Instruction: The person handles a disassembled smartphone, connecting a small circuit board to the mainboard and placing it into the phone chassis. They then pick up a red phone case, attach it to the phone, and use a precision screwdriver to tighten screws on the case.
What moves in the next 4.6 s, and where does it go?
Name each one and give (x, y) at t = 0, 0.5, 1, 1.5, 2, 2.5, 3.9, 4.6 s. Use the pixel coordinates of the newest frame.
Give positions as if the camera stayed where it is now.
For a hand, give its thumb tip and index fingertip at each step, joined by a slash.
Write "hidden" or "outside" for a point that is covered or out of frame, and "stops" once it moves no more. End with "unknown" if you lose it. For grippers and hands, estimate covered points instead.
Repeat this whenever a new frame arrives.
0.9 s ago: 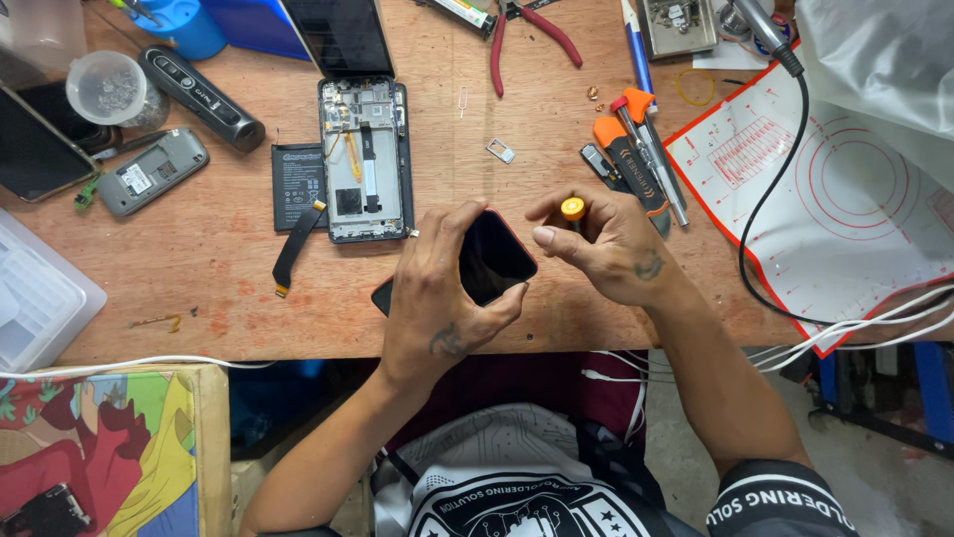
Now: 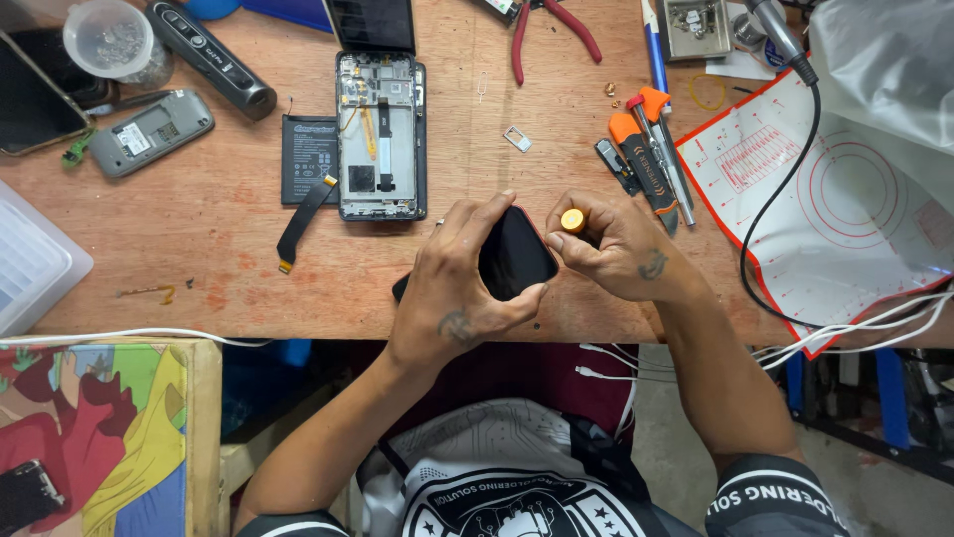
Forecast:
red-cased smartphone with black screen: (498, 261) (483, 260) (477, 260) (469, 260) (462, 254) (486, 265) (549, 232) (547, 264)
precision screwdriver with orange-yellow cap: (571, 224) (556, 216) (548, 221) (528, 138) (558, 120) (576, 163) stops
left hand: (538, 292)/(509, 193) (527, 289)/(491, 194) (518, 286)/(481, 191) (514, 282)/(472, 192) (509, 276)/(462, 190) (521, 227)/(473, 164) (529, 285)/(495, 181) (490, 235)/(506, 224)
right hand: (550, 239)/(552, 244) (546, 234)/(540, 237) (540, 232)/(547, 231) (518, 142)/(531, 130) (562, 118)/(559, 90) (557, 157)/(564, 129) (544, 307)/(554, 171) (552, 332)/(541, 198)

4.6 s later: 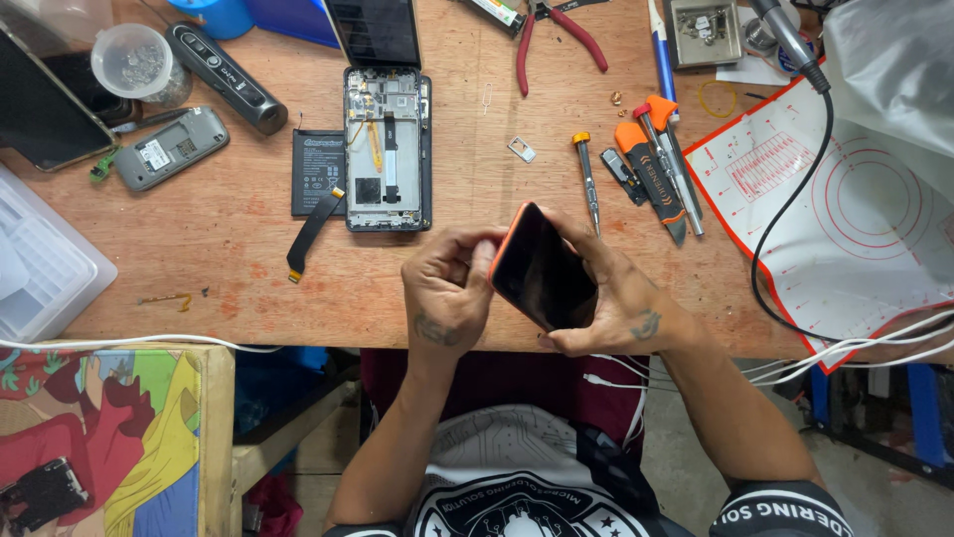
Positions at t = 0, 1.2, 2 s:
red-cased smartphone with black screen: (546, 273) (545, 278) (544, 303)
left hand: (489, 243)/(505, 232) (480, 288)/(497, 256) (477, 295)/(498, 263)
right hand: (548, 341)/(542, 207) (569, 331)/(542, 219) (584, 328)/(513, 256)

